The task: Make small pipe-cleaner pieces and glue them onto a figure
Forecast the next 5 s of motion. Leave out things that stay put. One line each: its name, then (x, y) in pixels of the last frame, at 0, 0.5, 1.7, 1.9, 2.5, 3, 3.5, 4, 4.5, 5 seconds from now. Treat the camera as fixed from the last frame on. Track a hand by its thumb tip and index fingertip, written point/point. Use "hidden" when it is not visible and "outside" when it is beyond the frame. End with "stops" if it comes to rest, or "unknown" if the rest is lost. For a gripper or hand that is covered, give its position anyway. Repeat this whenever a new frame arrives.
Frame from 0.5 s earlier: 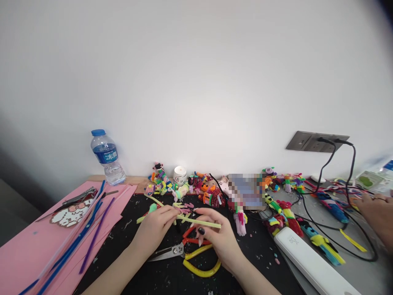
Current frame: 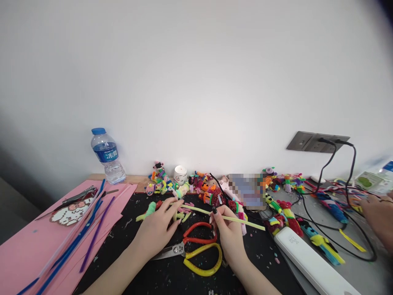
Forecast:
long light yellow-green pipe cleaner: (218, 216) (218, 213) (219, 215) (218, 214) (204, 218) (235, 224) (242, 237) (232, 230) (227, 218) (216, 222)
green and yellow pipe-cleaner figure: (150, 211) (149, 226) (136, 200) (134, 204) stops
red lighter: (159, 205) (153, 207) (151, 207) (150, 207) (148, 209) stops
left hand: (176, 218)/(184, 201) (151, 209)/(148, 195) (151, 209)/(153, 215) (166, 206)/(170, 209) (169, 198)/(171, 203) (194, 226)/(190, 238) (189, 216)/(187, 228) (190, 218)/(186, 229) (198, 243)/(188, 250) (198, 272)/(187, 282)
right hand: (214, 209)/(213, 220) (222, 207)/(214, 209) (221, 207)/(213, 213) (223, 207)/(214, 212) (210, 214)/(204, 218) (197, 226)/(198, 233) (198, 225)/(196, 242) (198, 226)/(198, 241) (199, 227)/(204, 247) (192, 242)/(202, 261)

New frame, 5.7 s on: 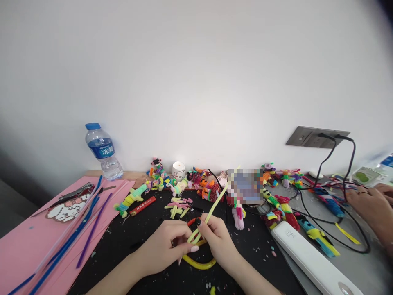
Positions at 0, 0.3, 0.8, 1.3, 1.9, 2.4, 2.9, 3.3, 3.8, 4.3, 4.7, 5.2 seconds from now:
long light yellow-green pipe cleaner: (211, 212) (212, 212) (215, 213) (215, 215) (211, 219) (218, 225) (218, 228) (218, 229) (216, 233) (218, 232) (216, 232) (214, 227)
left hand: (196, 247)/(189, 253) (190, 235)/(187, 242) (190, 233)/(191, 241) (194, 238)/(192, 250) (197, 250)/(187, 254) (192, 224)/(185, 228) (191, 221)/(189, 219) (188, 217)/(184, 220) (188, 216)/(185, 218) (187, 222)/(188, 219) (186, 218)/(187, 218) (184, 212)/(186, 209)
right hand: (197, 221)/(203, 236) (199, 217)/(206, 234) (199, 218)/(205, 235) (200, 218)/(207, 235) (192, 229)/(198, 244) (201, 220)/(204, 233) (199, 221)/(203, 235) (197, 221)/(202, 236) (197, 220)/(198, 237) (197, 220)/(200, 238) (200, 219)/(197, 238) (201, 217)/(199, 234)

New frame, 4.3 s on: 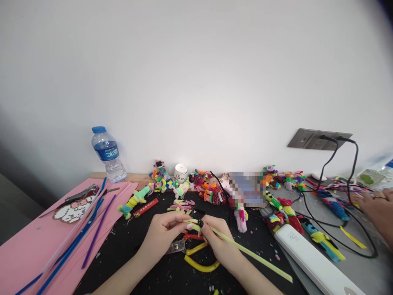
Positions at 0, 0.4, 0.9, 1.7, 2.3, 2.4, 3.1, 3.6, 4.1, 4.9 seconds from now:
long light yellow-green pipe cleaner: (221, 234) (219, 234) (217, 229) (202, 243) (202, 234) (201, 236) (200, 241) (201, 227) (200, 228) (200, 232)
left hand: (190, 225)/(191, 221) (188, 220)/(189, 221) (187, 214)/(189, 211) (191, 216)/(189, 228) (201, 240)/(194, 247) (203, 244)/(194, 252) (200, 269)/(192, 278) (197, 234)/(199, 243) (193, 234)/(195, 245) (195, 237)/(195, 243)
right hand: (200, 222)/(203, 240) (202, 221)/(200, 240) (204, 219)/(202, 237) (192, 238)/(192, 247) (202, 223)/(208, 242) (201, 224)/(207, 243) (193, 241)/(205, 255) (204, 219)/(208, 236) (203, 219)/(207, 236) (204, 220)/(212, 238)

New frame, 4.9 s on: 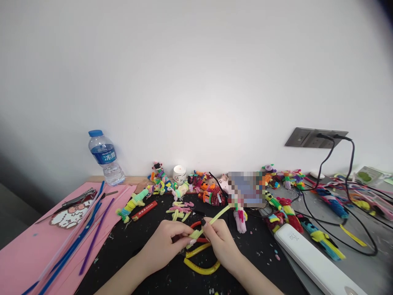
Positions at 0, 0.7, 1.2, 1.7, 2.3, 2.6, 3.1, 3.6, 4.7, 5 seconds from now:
long light yellow-green pipe cleaner: (198, 234) (192, 249) (191, 234) (189, 230) (190, 225) (191, 224) (195, 221) stops
left hand: (194, 239)/(194, 245) (198, 252)/(189, 261) (193, 233)/(182, 246) (192, 230)/(191, 221) (188, 219)/(186, 221) (187, 216)/(184, 219) (190, 221)/(187, 214) (188, 221)/(191, 217) (187, 226)/(191, 226) (189, 223)/(191, 220)
right hand: (202, 221)/(211, 239) (193, 235)/(203, 250) (202, 223)/(207, 237) (203, 220)/(208, 234) (200, 223)/(205, 239) (198, 225)/(202, 241) (201, 220)/(193, 219) (198, 220)/(193, 222) (199, 219)/(198, 222) (201, 217)/(198, 219)

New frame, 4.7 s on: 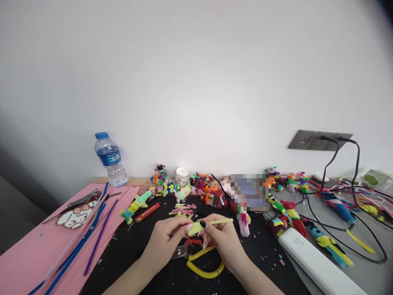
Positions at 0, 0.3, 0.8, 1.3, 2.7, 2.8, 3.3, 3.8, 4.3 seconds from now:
long light yellow-green pipe cleaner: (196, 227) (197, 224) (192, 222) (191, 221) (191, 232) (192, 235) (195, 251) (201, 231) (198, 230)
left hand: (190, 228)/(194, 228) (192, 225)/(194, 222) (188, 214)/(192, 216) (188, 215)/(188, 226) (199, 241)/(192, 249) (200, 245)/(194, 252) (198, 271)/(192, 274) (201, 249)/(196, 250) (196, 238)/(194, 247)
right hand: (202, 222)/(201, 225) (204, 219)/(201, 222) (199, 224)/(196, 225) (204, 226)/(198, 229) (207, 222)/(211, 241) (207, 223)/(212, 241) (199, 235)/(203, 251) (205, 222)/(208, 238) (203, 222)/(204, 237)

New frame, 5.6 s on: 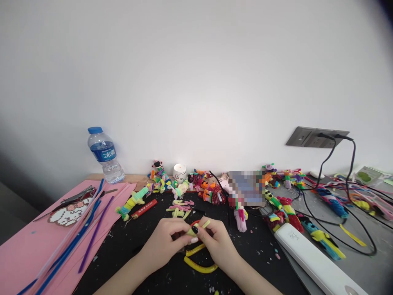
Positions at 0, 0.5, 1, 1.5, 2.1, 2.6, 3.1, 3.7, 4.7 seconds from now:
long light yellow-green pipe cleaner: (194, 230) (193, 245) (191, 259) (190, 238) (192, 237) (191, 231) (192, 227) (193, 221) (195, 217)
left hand: (195, 234)/(193, 239) (198, 237)/(189, 254) (199, 251)/(191, 257) (194, 229)/(187, 241) (194, 229)/(190, 228) (192, 222)/(185, 227) (191, 224)/(190, 220) (192, 225)/(191, 211) (188, 215)/(191, 211)
right hand: (195, 225)/(198, 241) (200, 221)/(208, 238) (193, 233)/(202, 248) (199, 227)/(202, 236) (198, 227)/(198, 237) (198, 228)/(189, 230) (198, 223)/(194, 222) (199, 223)/(196, 217) (203, 213)/(203, 216)

